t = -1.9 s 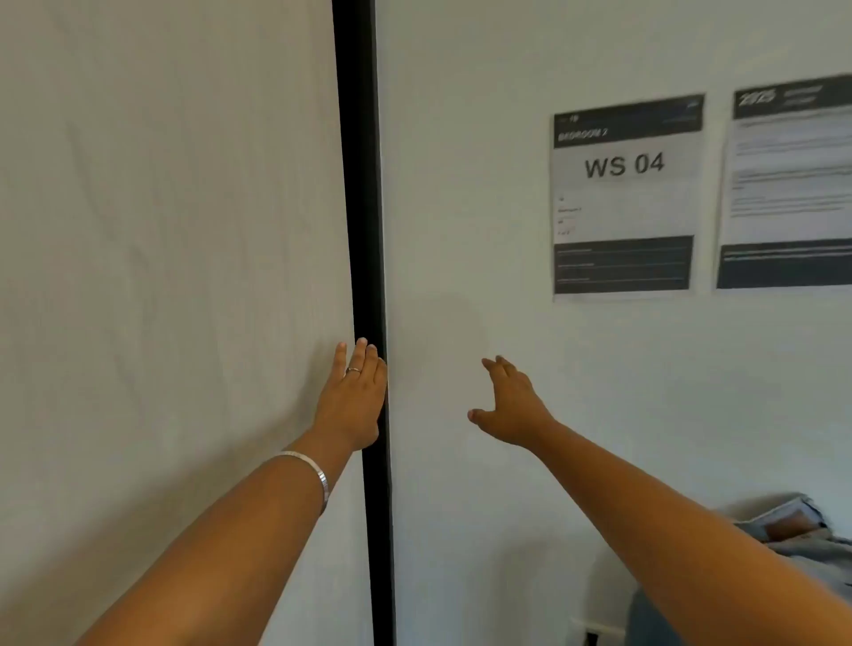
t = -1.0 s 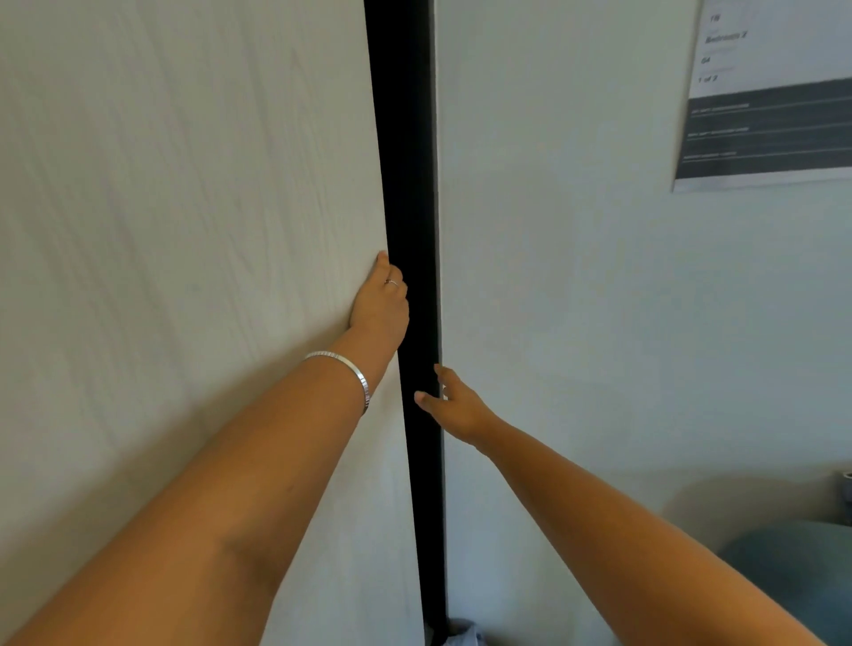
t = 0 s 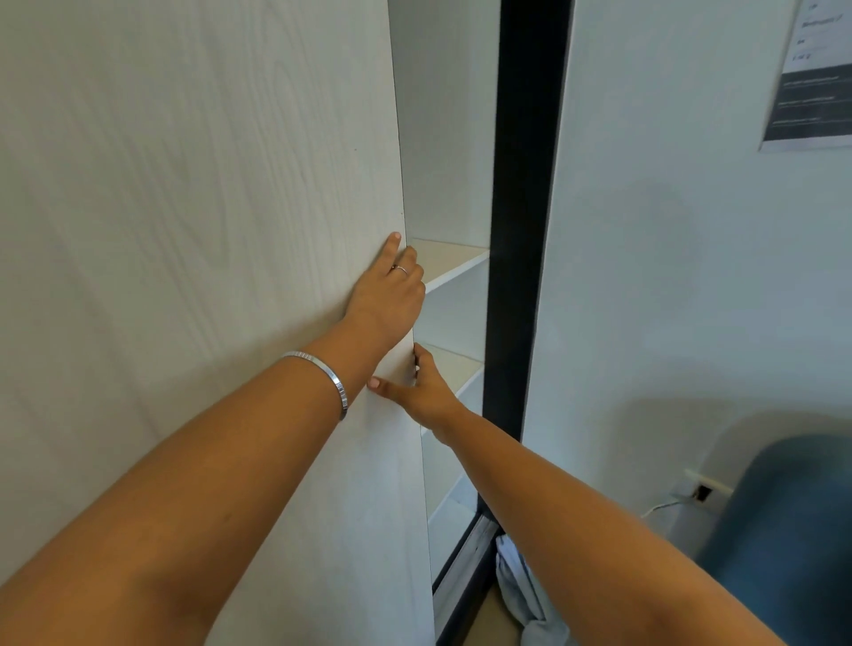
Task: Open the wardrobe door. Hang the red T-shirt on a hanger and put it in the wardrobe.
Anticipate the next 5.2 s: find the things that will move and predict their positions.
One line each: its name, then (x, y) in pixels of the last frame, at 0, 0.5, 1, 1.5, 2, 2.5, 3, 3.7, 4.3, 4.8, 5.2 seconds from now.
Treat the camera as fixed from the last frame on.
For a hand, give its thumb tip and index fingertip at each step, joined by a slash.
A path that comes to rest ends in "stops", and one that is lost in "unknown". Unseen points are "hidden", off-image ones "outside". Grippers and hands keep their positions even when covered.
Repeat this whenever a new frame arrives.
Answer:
light wood sliding wardrobe door: (213, 266) (18, 347) outside hidden hidden hidden hidden hidden hidden hidden hidden
left hand: (409, 299)/(412, 269) (289, 374)/(289, 337) (219, 439)/(233, 376) (540, 462)/(565, 422) outside unknown
right hand: (367, 375)/(411, 343) (223, 480)/(306, 414) (224, 512)/(308, 435) (675, 517)/(726, 462) unknown

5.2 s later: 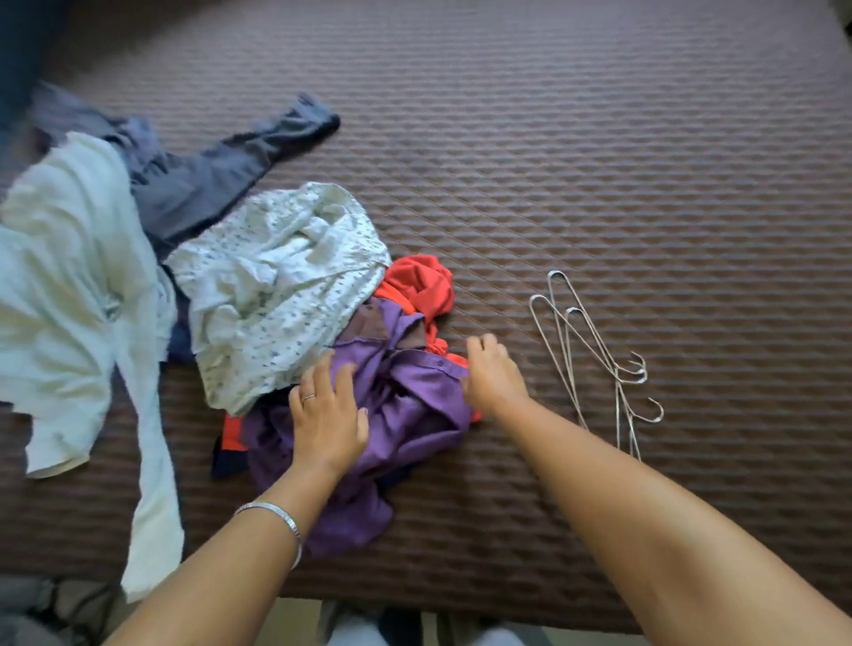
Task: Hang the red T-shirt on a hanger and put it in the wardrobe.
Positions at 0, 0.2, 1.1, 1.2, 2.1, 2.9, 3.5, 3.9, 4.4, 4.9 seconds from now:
red polo shirt with white trim: (234, 433) (234, 433) (264, 357) (275, 357) (219, 358) hidden hidden hidden hidden outside
purple button shirt: (379, 420) (379, 420) (43, 349) (88, 354) outside stops
white patterned shirt: (277, 286) (277, 286) (47, 246) (42, 259) outside stops
left hand: (360, 433)/(345, 380) (326, 397)/(291, 318) outside (11, 352)/outside (135, 256)/(164, 251) unknown
right hand: (473, 371)/(472, 348) (366, 373)/(390, 307) (240, 337)/(259, 315) (277, 345)/(302, 322) (204, 285)/(190, 225) unknown

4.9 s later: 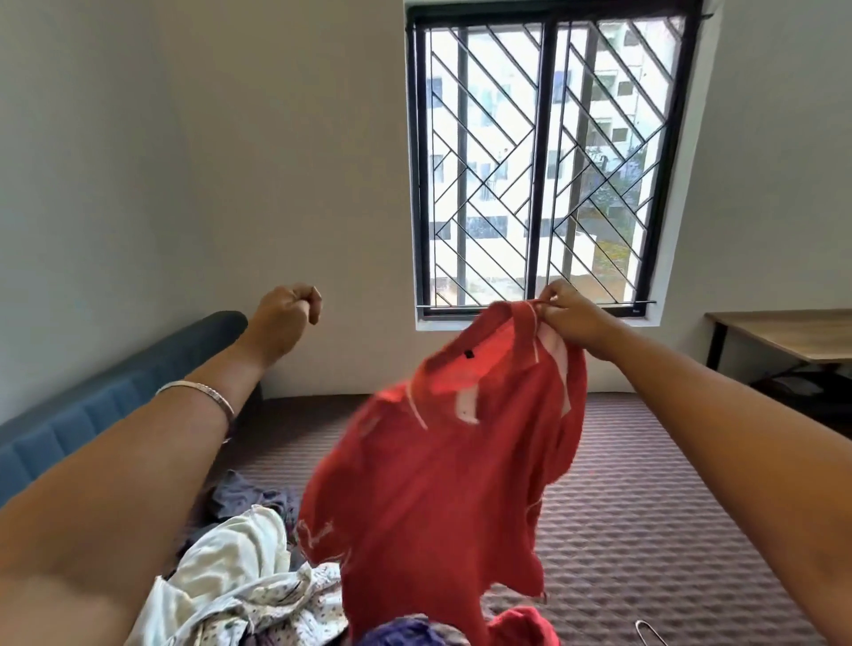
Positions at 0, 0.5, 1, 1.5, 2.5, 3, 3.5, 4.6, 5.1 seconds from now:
red polo shirt with white trim: (446, 473) (530, 496) (524, 508) (473, 548) outside outside outside outside outside
metal wire hanger: outside outside outside outside outside outside outside (598, 587) (479, 546)
left hand: (304, 314)/(317, 320) (489, 524)/(468, 470) (489, 442)/(487, 429) (388, 393)/(385, 394) unknown
right hand: (536, 308)/(540, 305) (484, 324)/(494, 333) (555, 282)/(567, 291) (607, 408)/(616, 404) unknown

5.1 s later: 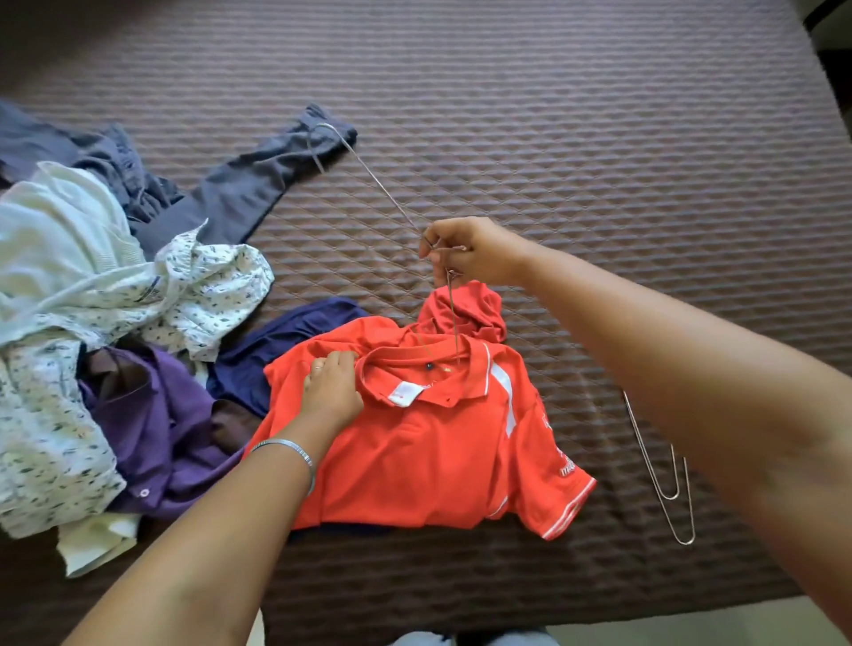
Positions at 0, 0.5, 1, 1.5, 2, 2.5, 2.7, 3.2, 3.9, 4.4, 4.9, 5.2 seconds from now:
red polo shirt with white trim: (406, 446) (411, 443) (409, 436) (336, 493) outside hidden hidden hidden hidden hidden hidden hidden
metal wire hanger: (415, 240) (396, 266) (384, 284) (384, 322) (219, 116) hidden hidden hidden hidden hidden hidden hidden
left hand: (352, 392)/(349, 356) (359, 374)/(365, 356) (362, 346)/(364, 352) (191, 262)/(211, 259) unknown
right hand: (439, 254)/(425, 258) (430, 269)/(417, 275) (425, 286)/(414, 293) (413, 284)/(397, 288) (382, 145)/(356, 134) unknown

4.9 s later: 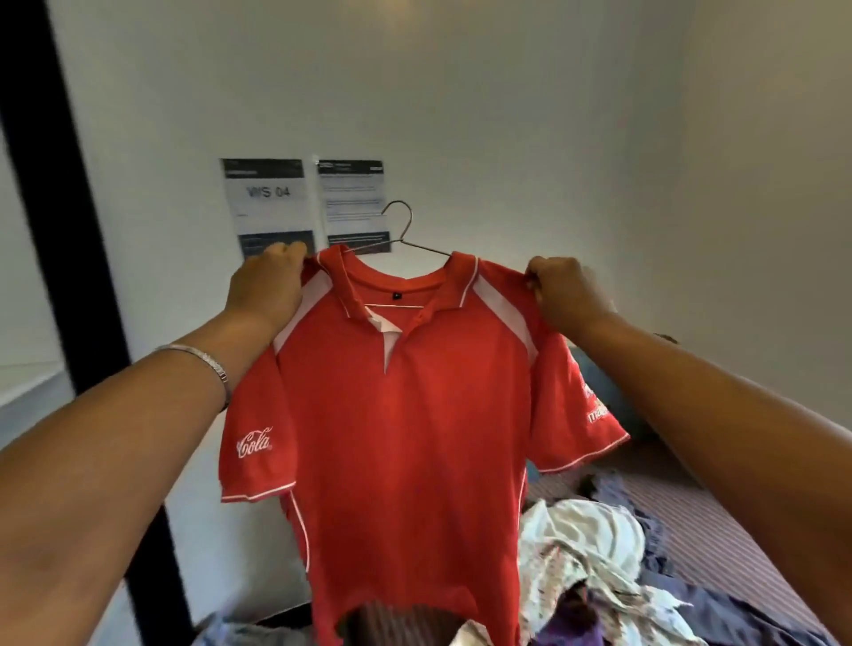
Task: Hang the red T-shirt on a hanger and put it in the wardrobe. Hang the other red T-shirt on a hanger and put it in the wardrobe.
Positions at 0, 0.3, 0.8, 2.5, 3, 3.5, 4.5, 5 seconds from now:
red polo shirt with white trim: (406, 446) (266, 411) (76, 297) hidden hidden outside outside hidden
metal wire hanger: (401, 244) (236, 219) (23, 111) hidden hidden outside outside hidden
left hand: (291, 263)/(295, 257) (127, 239)/(128, 234) outside unknown
right hand: (540, 279)/(532, 278) (376, 237)/(385, 240) (189, 141)/(186, 134) unknown

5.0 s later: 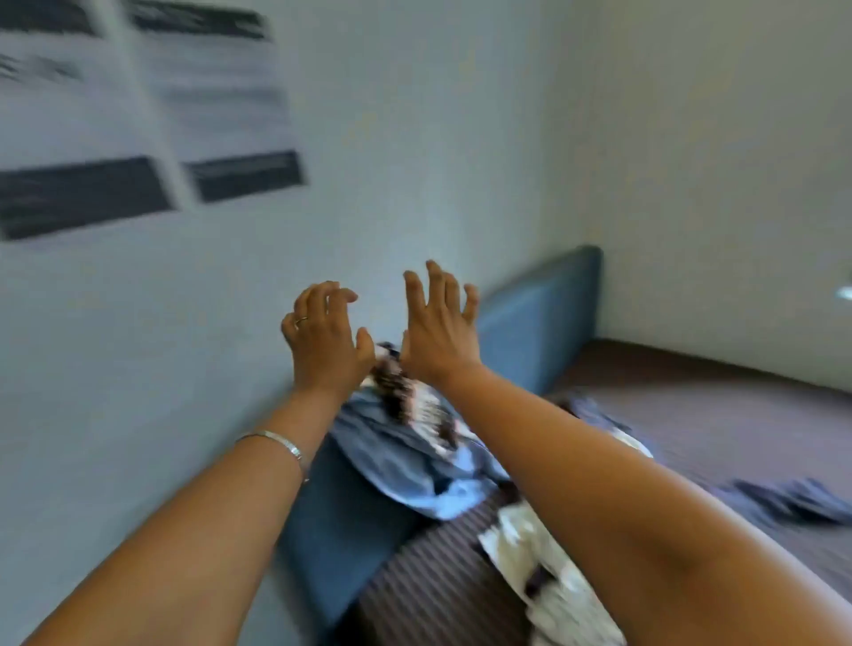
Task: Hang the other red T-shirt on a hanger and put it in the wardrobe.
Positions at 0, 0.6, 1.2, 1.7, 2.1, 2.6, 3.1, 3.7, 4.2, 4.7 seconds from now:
left hand: (358, 336)/(352, 303) outside outside outside outside outside outside outside outside outside
right hand: (411, 338)/(409, 272) outside outside outside outside outside outside unknown

